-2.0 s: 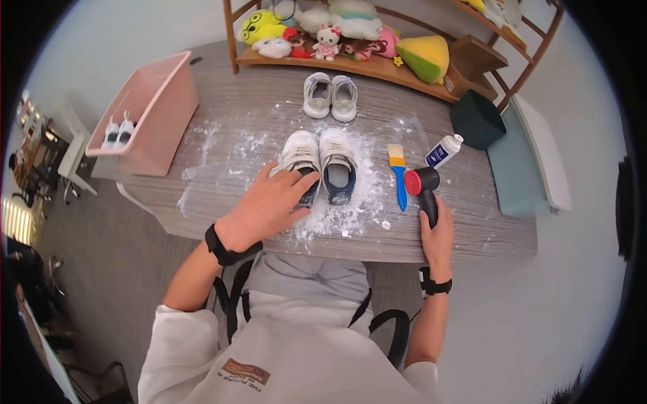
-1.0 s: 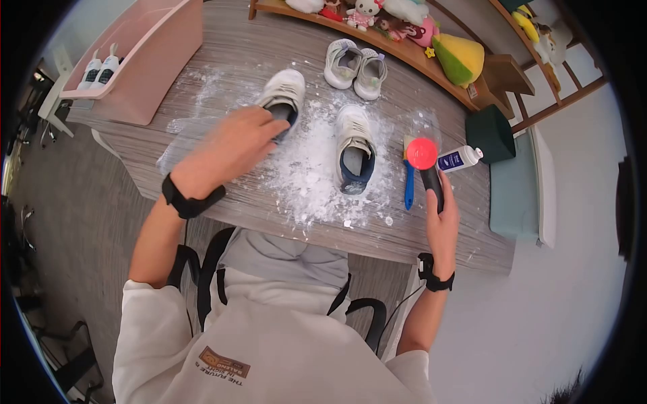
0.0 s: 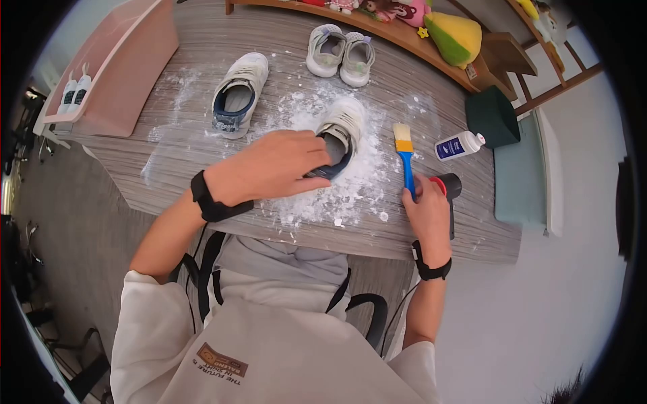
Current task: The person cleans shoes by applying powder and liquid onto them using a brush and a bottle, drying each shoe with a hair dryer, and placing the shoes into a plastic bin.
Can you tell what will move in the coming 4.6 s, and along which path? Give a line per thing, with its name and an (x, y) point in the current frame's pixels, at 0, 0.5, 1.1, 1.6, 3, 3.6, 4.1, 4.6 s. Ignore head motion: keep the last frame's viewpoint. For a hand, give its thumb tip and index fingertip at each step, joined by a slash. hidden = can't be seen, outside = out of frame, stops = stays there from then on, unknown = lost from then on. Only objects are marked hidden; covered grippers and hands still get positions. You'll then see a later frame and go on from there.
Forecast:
white sneaker with navy lining: (337, 137) (329, 138) (329, 138) (341, 126) (328, 112) (325, 116) (332, 109) (328, 112)
blue-handled brush: (405, 158) (418, 142) (405, 116) (413, 112) (390, 110) (373, 117) (342, 138) (412, 126)
left hand: (318, 187)/(326, 162) (283, 141)/(289, 112) (301, 163)/(309, 128) (303, 131)/(312, 110) (298, 114)/(298, 102) (296, 148)/(300, 102) stops
right hand: (408, 191)/(417, 178) (440, 145)/(441, 136) (433, 116)/(424, 110) (438, 118)/(428, 111) (416, 126)/(405, 115) (404, 130)/(397, 120) (364, 151)/(360, 138) (446, 127)/(435, 122)

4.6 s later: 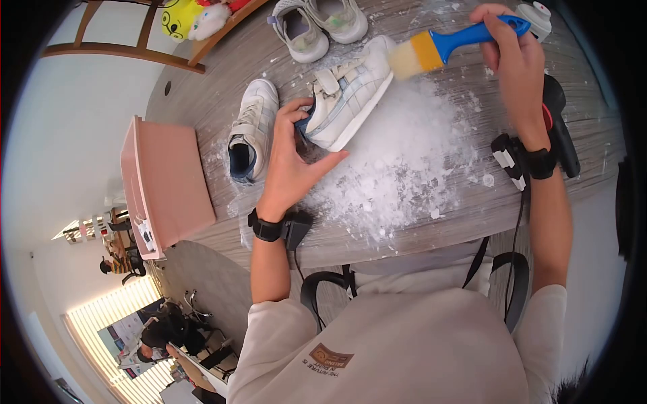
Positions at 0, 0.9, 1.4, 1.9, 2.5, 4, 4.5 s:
blue-handled brush: (453, 41) (429, 36) (446, 32) (438, 29) (417, 53) (420, 80) (431, 72)
right hand: (490, 18)/(472, 19) (434, 40)/(417, 25) (455, 24)/(434, 23) (445, 20)/(432, 25) (429, 52)/(407, 43) (422, 94)/(405, 77) (431, 67)/(417, 63)

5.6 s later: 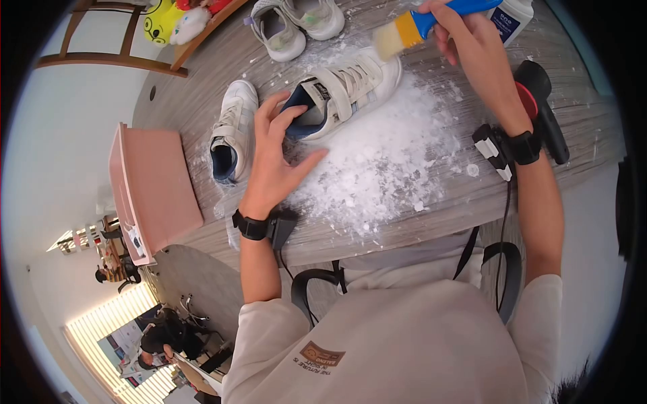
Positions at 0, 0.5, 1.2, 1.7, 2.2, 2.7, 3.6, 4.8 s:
white sneaker with navy lining: (342, 95) (343, 95) (337, 108) (322, 120) (329, 114) (333, 115) (337, 112) (336, 118)
blue-handled brush: (430, 18) (432, 16) (404, 27) (321, 46) (382, 9) (351, 37) (354, 34) (289, 42)
left hand: (322, 148)/(304, 107) (316, 145)/(302, 127) (299, 130)/(274, 112) (296, 139)/(271, 118) (298, 136)/(274, 117) (302, 140)/(271, 114) (299, 137)/(273, 114) (303, 140)/(265, 107)
right hand: (436, 5)/(425, 21) (438, 1)/(429, 16) (417, 16)/(401, 18) (318, 33)/(316, 35) outside (330, 50)/(351, 36) (328, 30)/(352, 34) (264, 48)/(284, 52)

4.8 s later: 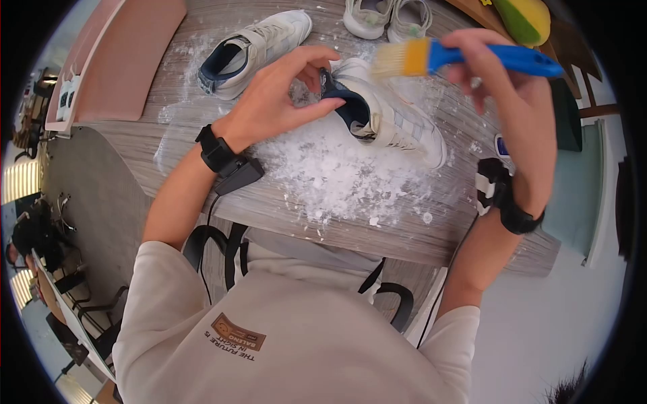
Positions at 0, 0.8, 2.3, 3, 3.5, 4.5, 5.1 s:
white sneaker with navy lining: (384, 114) (388, 116) (389, 99) (388, 89) stops
blue-handled brush: (455, 57) (496, 118) (507, 111) (493, 78) (491, 96) (481, 85) (486, 98)
left hand: (334, 106)/(338, 55) (335, 103)/(342, 69) (331, 92)/(335, 65) (335, 94)/(349, 69) stops
right hand: (448, 44)/(430, 50) (498, 99)/(492, 111) (525, 99)/(525, 128) (500, 90)/(500, 111) (507, 92)/(509, 124) (502, 76)/(504, 110) (508, 95)/(508, 115)

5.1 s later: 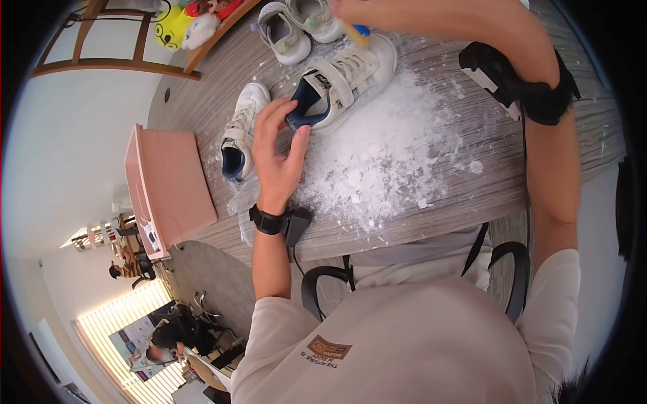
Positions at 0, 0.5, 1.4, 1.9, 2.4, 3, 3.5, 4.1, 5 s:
blue-handled brush: (359, 31) (367, 44) (357, 46) (355, 47) (323, 52) (334, 62) (338, 64) (363, 47) (393, 41)
right hand: (360, 5)/(407, 11) (360, 15)/(412, 17) (364, 38)/(410, 38) (348, 34)/(405, 38) (325, 27)/(386, 25) (333, 45)/(408, 48) (333, 41)/(405, 46) (358, 15)/(411, 16) (378, 6)/(420, 9)

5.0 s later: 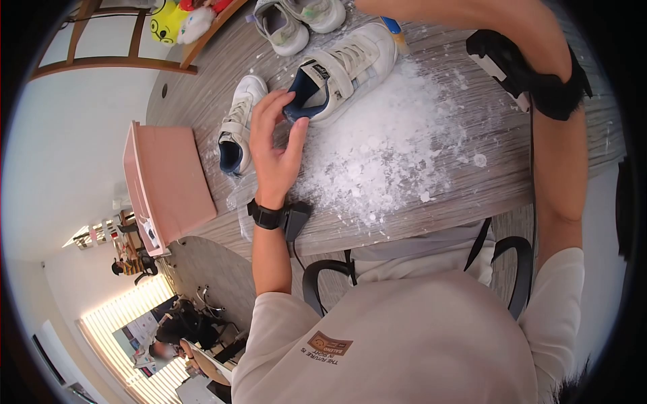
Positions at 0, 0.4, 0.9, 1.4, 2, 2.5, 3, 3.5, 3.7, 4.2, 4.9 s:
white sneaker with navy lining: (341, 74) (341, 73) (337, 83) (335, 80) (338, 95) (303, 97) (283, 101) (284, 102) (275, 98) (276, 102) (294, 100)
blue-handled brush: (392, 27) (382, 31) (345, 32) (353, 35) (382, 16) outside outside outside outside outside outside
right hand: outside outside/(413, 6) (364, 27)/(418, 38) (344, 13)/(406, 20) outside/(432, 12) unknown

